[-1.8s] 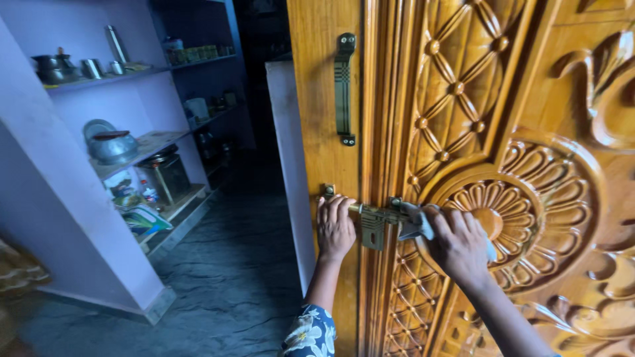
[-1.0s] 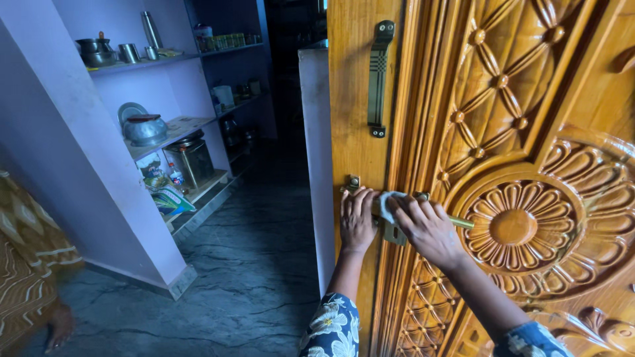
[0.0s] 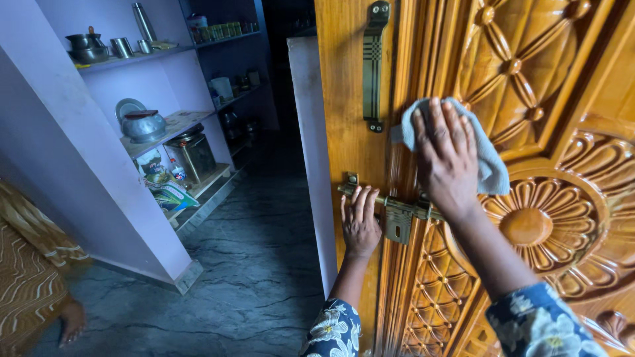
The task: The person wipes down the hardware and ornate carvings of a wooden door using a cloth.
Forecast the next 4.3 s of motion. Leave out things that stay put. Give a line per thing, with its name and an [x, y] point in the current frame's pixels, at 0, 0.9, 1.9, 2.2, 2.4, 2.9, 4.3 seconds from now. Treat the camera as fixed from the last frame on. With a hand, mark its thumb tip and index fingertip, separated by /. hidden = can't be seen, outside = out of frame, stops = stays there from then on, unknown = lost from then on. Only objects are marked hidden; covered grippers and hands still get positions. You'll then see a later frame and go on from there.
light blue-grey cleaning cloth: [466, 144] [405, 85] [360, 157] [337, 142] [352, 181] [363, 252] [444, 274]
left hand: [368, 209]/[375, 189] [364, 210]/[339, 191] [375, 211]/[335, 196] [370, 218]/[331, 202] [339, 233]/[318, 214] [362, 266]/[343, 244] [499, 311]/[466, 275]
right hand: [424, 145]/[417, 111] [411, 111]/[414, 74] [372, 182]/[356, 155] [326, 173]/[317, 136] [320, 198]/[318, 169] [355, 282]/[347, 257] [492, 321]/[463, 292]

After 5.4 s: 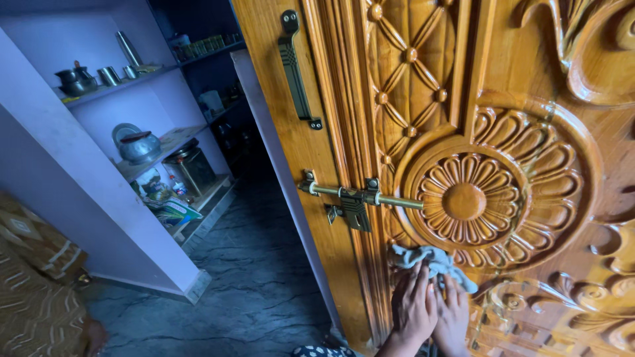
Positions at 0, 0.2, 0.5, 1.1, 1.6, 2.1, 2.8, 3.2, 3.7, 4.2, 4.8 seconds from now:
light blue-grey cleaning cloth: [433, 264] [426, 287] [439, 290] [446, 172] [501, 148] [520, 245] [536, 59] [515, 109] [601, 174] [619, 232] [560, 303]
left hand: [431, 289]/[424, 268] [433, 312]/[424, 287] [444, 308]/[439, 290] [443, 219]/[432, 182] [430, 225]/[434, 201] [429, 228]/[438, 204] [429, 228]/[433, 203] [427, 231]/[432, 208] [427, 232]/[432, 208] [430, 230]/[433, 206] [432, 236]/[438, 219]
right hand: [429, 300]/[433, 281] [423, 313]/[426, 294] [440, 305]/[456, 287] [446, 190]/[443, 164] [517, 159]/[519, 129] [529, 258]/[538, 238] [529, 81]/[523, 56] [487, 136]/[502, 110] [599, 202]/[596, 182] [594, 245]/[598, 226] [534, 309]/[533, 292]

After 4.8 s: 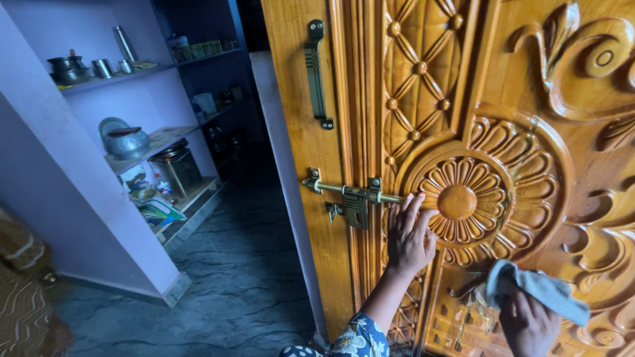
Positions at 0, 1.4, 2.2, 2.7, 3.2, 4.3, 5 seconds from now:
light blue-grey cleaning cloth: [534, 288] [445, 302] [436, 264] [429, 308] [425, 272] [403, 253] [395, 294]
left hand: [426, 226]/[432, 210] [433, 327]/[429, 295] [422, 290]/[423, 260] [417, 335]/[417, 298] [416, 299]/[408, 268] [395, 280]/[382, 250] [387, 318]/[378, 287]
right hand: [512, 293]/[511, 278] [432, 326]/[435, 301] [421, 291]/[432, 265] [421, 327]/[425, 301] [421, 303]/[427, 276] [399, 283]/[401, 254] [394, 324]/[393, 299]

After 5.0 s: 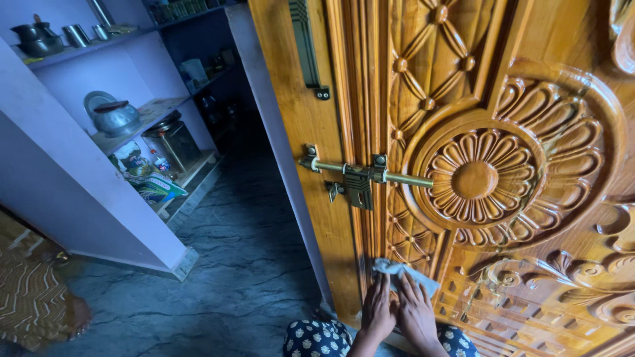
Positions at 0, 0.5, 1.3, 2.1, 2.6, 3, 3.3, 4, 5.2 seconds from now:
light blue-grey cleaning cloth: [403, 274] [482, 258] [487, 267] [473, 281] [479, 272] [498, 285] [506, 262] [536, 282] outside
left hand: [395, 299]/[385, 267] [458, 292]/[457, 251] [472, 303]/[475, 279] [475, 320]/[476, 282] [469, 306]/[468, 272] [483, 323]/[473, 280] [501, 311]/[489, 268] [506, 320]/[505, 277] [504, 206]/[515, 178]
right hand: [402, 304]/[401, 278] [463, 287]/[501, 265] [468, 289]/[480, 264] [488, 301]/[496, 283] [478, 293]/[486, 269] [517, 302]/[519, 284] [533, 279]/[528, 260] [564, 303]/[558, 281] outside

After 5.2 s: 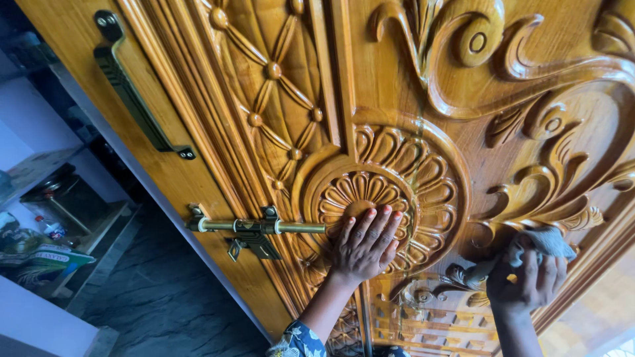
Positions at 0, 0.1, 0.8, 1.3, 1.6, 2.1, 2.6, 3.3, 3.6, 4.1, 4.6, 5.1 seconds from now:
light blue-grey cleaning cloth: [536, 244] [538, 256] [523, 271] [531, 255] [495, 307] [544, 235] [549, 297] [550, 282] [533, 302] [515, 332] [524, 323] [514, 324]
left hand: [396, 240]/[398, 213] [395, 240]/[397, 214] [397, 243]/[399, 216] [393, 243]/[397, 217] [391, 246]/[396, 221] [389, 244]/[394, 219] [390, 249]/[395, 223] [388, 251]/[391, 226] [388, 253]/[392, 227] stops
right hand: [513, 250]/[527, 241] [514, 262]/[528, 252] [504, 284]/[527, 273] [513, 263]/[524, 249] [501, 313]/[503, 297] [535, 254]/[541, 234] [544, 300]/[560, 288] [532, 293]/[552, 278] [518, 315]/[533, 299] [507, 350]/[517, 325] [504, 334]/[531, 315] [496, 335]/[524, 315]

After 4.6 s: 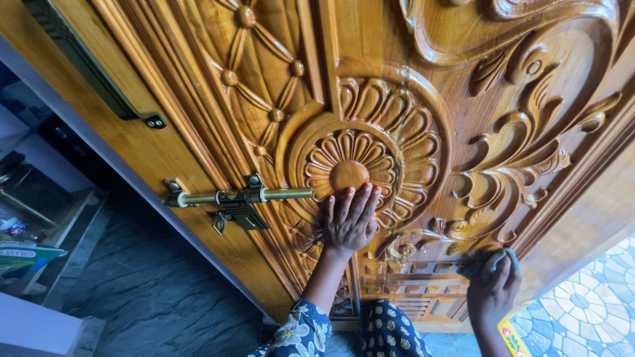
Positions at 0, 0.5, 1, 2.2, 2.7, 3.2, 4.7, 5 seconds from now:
light blue-grey cleaning cloth: [498, 264] [490, 265] [502, 243] [525, 244] [507, 251] [499, 224] [443, 242] [502, 266]
right hand: [480, 275]/[505, 256] [474, 276]/[499, 256] [481, 250]/[511, 235] [505, 254]/[528, 240] [500, 266]/[507, 243] [478, 236]/[497, 220] [442, 255]/[441, 244] [494, 272]/[507, 261]

